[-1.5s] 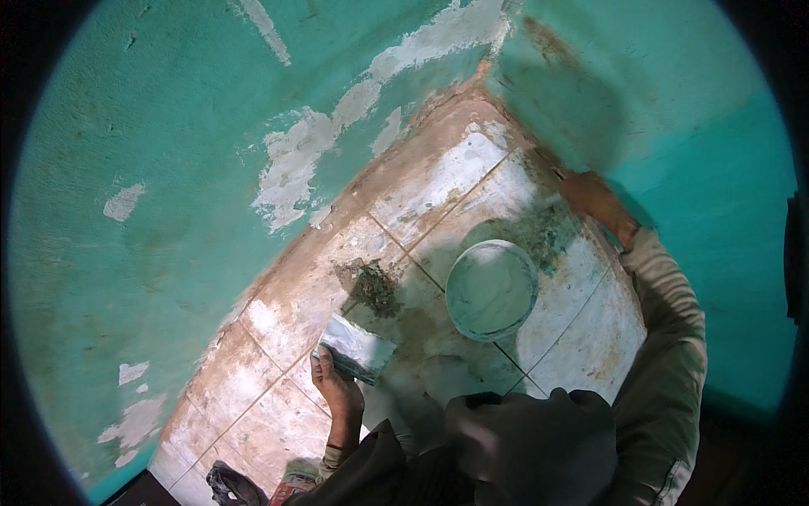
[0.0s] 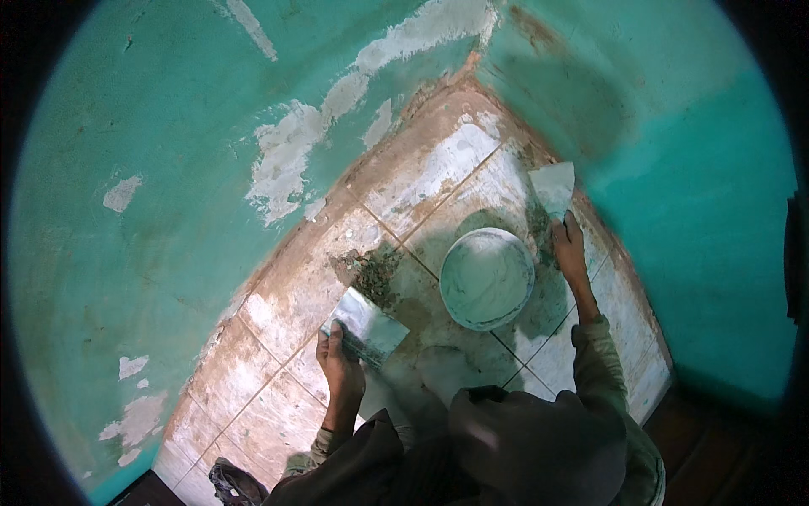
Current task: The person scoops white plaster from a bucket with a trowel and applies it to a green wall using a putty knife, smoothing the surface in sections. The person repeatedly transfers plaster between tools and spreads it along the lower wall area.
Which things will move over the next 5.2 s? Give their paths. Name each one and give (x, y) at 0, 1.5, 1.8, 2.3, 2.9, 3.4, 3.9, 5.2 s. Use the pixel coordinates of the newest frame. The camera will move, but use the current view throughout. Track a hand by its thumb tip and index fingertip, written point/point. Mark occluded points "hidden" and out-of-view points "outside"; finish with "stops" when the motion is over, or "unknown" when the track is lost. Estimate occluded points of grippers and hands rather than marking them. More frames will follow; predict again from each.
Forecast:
putty knife with teal handle: (554, 195) (452, 172) (443, 236) (464, 203) (445, 121) (422, 108) (379, 107) (378, 115)
flat rectangular metal scraper: (368, 326) (375, 233) (352, 215) (349, 268) (322, 337) (326, 344) (331, 348) (348, 348)
left hand: (335, 327)/(338, 316) (339, 215)/(347, 197) (331, 231)/(334, 215) (334, 302)/(341, 278) (324, 348)/(322, 333) (325, 354)/(326, 343) (328, 355)/(331, 346) (345, 356)/(348, 347)
right hand: (557, 224)/(557, 215) (472, 195)/(462, 195) (474, 252)/(467, 254) (482, 230)/(468, 226) (458, 127)/(454, 130) (424, 110)/(423, 113) (369, 101)/(370, 112) (357, 117)/(360, 117)

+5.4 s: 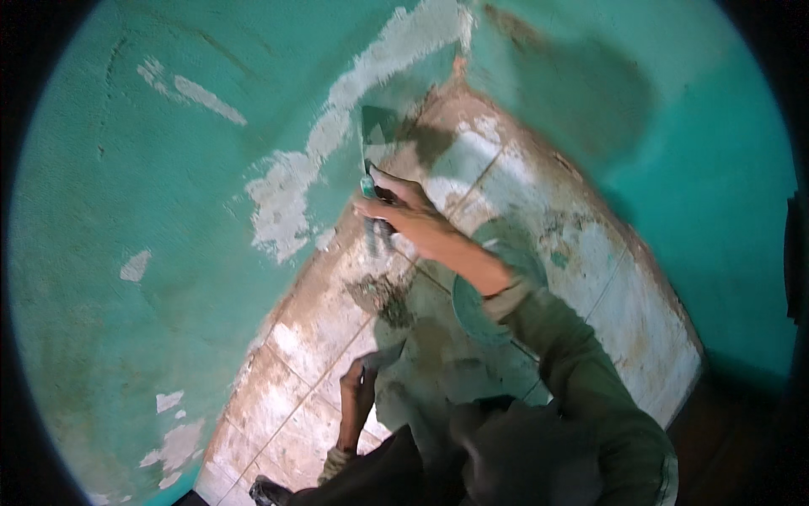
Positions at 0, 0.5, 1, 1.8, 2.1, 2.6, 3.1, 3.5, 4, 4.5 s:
putty knife with teal handle: (367, 175) (534, 272) (505, 254) (535, 278) (533, 302) (522, 253) (488, 309) (501, 290) (493, 204) (460, 115)
flat rectangular metal scraper: (382, 357) (449, 351) (481, 345) (441, 321) (474, 302) (461, 307) (425, 286) (412, 301) (385, 330) (375, 353)
left hand: (375, 365)/(377, 355) (433, 350)/(439, 330) (470, 347)/(474, 330) (418, 308)/(423, 302) (441, 288)/(453, 279) (418, 302)/(420, 285) (412, 305)/(412, 286) (406, 315)/(408, 305) (359, 331)/(361, 322) (346, 354)/(349, 346)
right hand: (368, 199)/(363, 183) (567, 274)/(558, 264) (517, 289)/(513, 287) (571, 295)/(564, 276) (566, 309)/(553, 294) (553, 277)/(549, 256) (522, 326)/(511, 326) (531, 313)/(511, 300) (512, 229)/(496, 224) (463, 127)/(463, 130)

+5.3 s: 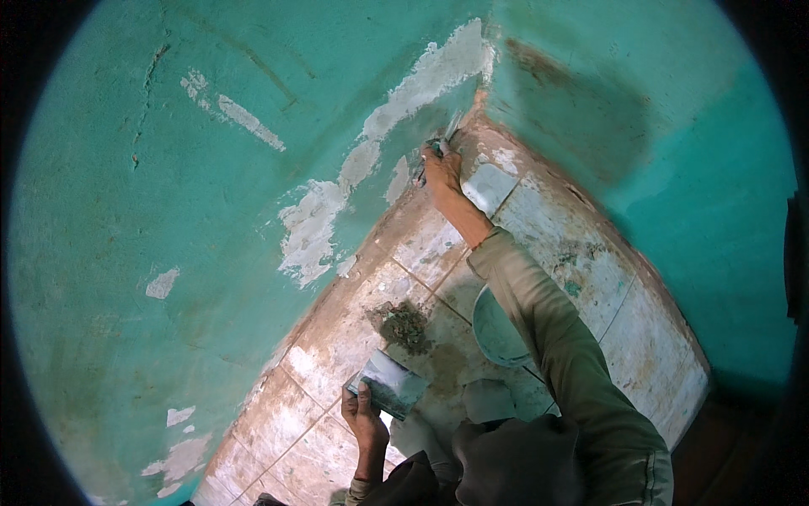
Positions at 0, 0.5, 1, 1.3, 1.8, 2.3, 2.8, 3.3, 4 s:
putty knife with teal handle: (446, 138) (423, 163) (438, 174) (437, 317) (470, 278) (453, 339) (479, 133) (455, 147) (456, 144)
flat rectangular metal scraper: (389, 383) (394, 381) (391, 377) (397, 341) (354, 331) (384, 338) (368, 373) (370, 367) (375, 365)
left hand: (362, 385)/(363, 378) (368, 382)/(370, 375) (363, 377)/(366, 372) (365, 331)/(370, 331) (323, 340)/(322, 327) (373, 364)/(380, 349) (367, 379)/(369, 369) stops
right hand: (424, 149)/(427, 146) (420, 184)/(416, 175) (442, 197)/(436, 182) (472, 325)/(450, 304) (503, 317)/(489, 298) (495, 345)/(481, 356) (485, 154)/(483, 139) (459, 164)/(460, 148) (456, 166)/(457, 152)

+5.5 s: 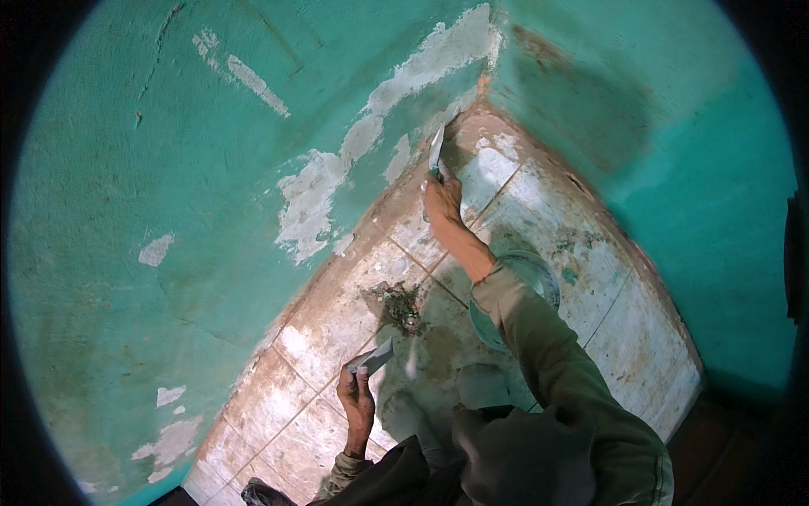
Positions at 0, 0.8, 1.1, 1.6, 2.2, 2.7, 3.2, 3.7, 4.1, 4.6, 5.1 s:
putty knife with teal handle: (436, 154) (420, 165) (388, 197) (429, 317) (539, 276) (511, 264) (511, 296) (537, 288) (528, 269) (518, 301) (548, 292)
flat rectangular metal scraper: (372, 358) (370, 365) (375, 359) (397, 328) (413, 345) (474, 352) (474, 354) (461, 335) (468, 348) (468, 347) (479, 324)
left hand: (362, 368)/(365, 360) (361, 373)/(365, 365) (355, 363)/(361, 358) (359, 316)/(366, 310) (383, 326)/(389, 323) (454, 331)/(457, 337) (450, 333)/(454, 335) (430, 322)/(438, 320) (442, 328)/(450, 324) (445, 328)/(436, 317) (447, 308)/(458, 306)
right hand: (426, 177)/(427, 169) (402, 170)/(406, 165) (386, 226)/(381, 211) (466, 332)/(450, 319) (571, 282)/(562, 268) (534, 278)/(534, 279) (527, 295)/(521, 292) (574, 302)/(562, 282) (547, 304)/(545, 282) (527, 328)/(529, 317) (572, 324)/(570, 305)

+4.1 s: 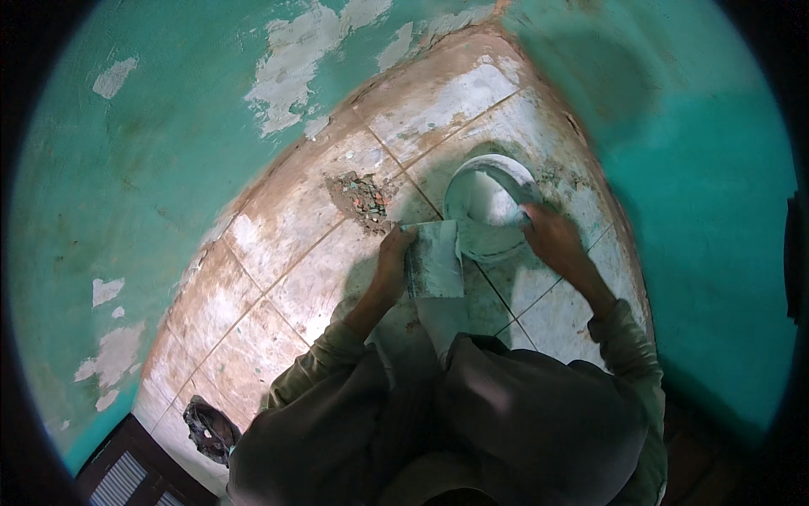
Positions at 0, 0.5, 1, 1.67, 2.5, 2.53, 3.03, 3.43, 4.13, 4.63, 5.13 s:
putty knife with teal handle: (513, 190) (496, 221) (535, 213) (548, 196) (490, 208) (490, 206) (485, 217) (468, 204) (502, 103) (469, 68) (473, 56)
flat rectangular metal scraper: (435, 259) (434, 260) (453, 232) (450, 202) (437, 213) (437, 212) (412, 151) (408, 175) (346, 214) (332, 239) (331, 241)
left hand: (411, 230)/(420, 229) (414, 232)/(405, 222) (421, 207)/(433, 208) (394, 174)/(403, 160) (396, 185)/(399, 172) (393, 184)/(397, 172) (361, 167)/(375, 153) (380, 204)/(391, 182) (329, 240)/(334, 226) (314, 259)/(319, 246) (312, 260)/(319, 252)
right hand: (526, 230)/(528, 208) (502, 251)/(505, 241) (554, 252)/(555, 233) (570, 222)/(577, 203) (524, 223)/(523, 205) (523, 222)/(523, 205) (518, 248)/(504, 234) (507, 242)/(491, 220) (514, 130)/(501, 121) (483, 78)/(474, 80) (487, 61)/(480, 67)

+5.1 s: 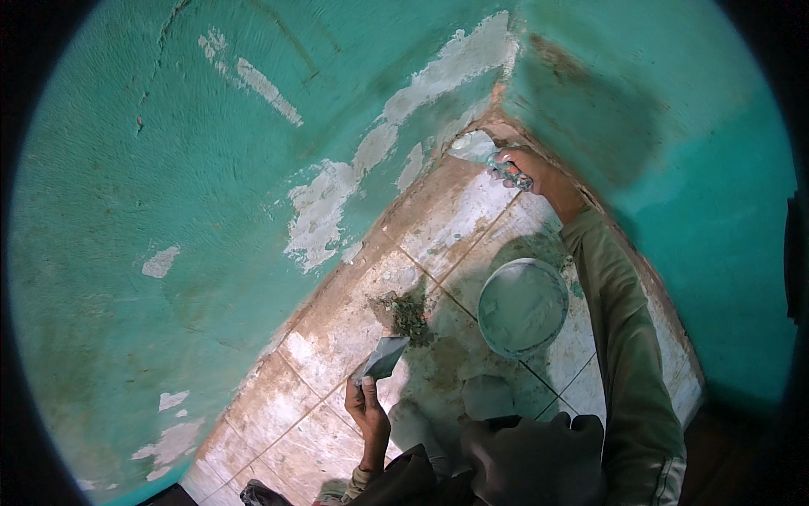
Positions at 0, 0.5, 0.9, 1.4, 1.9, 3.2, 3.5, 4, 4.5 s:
putty knife with teal handle: (483, 153) (485, 137) (480, 118) (476, 109) (502, 137) (416, 187) (455, 166) (414, 212) (414, 335)
flat rectangular metal scraper: (382, 359) (381, 359) (382, 359) (392, 358) (391, 362) (396, 366) (394, 367) (388, 366) (367, 344)
left hand: (367, 378)/(372, 369) (366, 377)/(372, 367) (370, 376)/(378, 371) (378, 374)/(386, 367) (375, 379)/(384, 370) (379, 382)/(387, 374) (376, 384)/(384, 376) (364, 377)/(375, 375) (339, 330)/(347, 326)
right hand: (496, 155)/(491, 162) (503, 122)/(497, 131) (485, 97)/(487, 105) (490, 81)/(486, 92) (506, 160)/(506, 149) (400, 212)/(416, 187) (436, 191)/(447, 168) (406, 244)/(411, 218) (476, 324)/(435, 321)

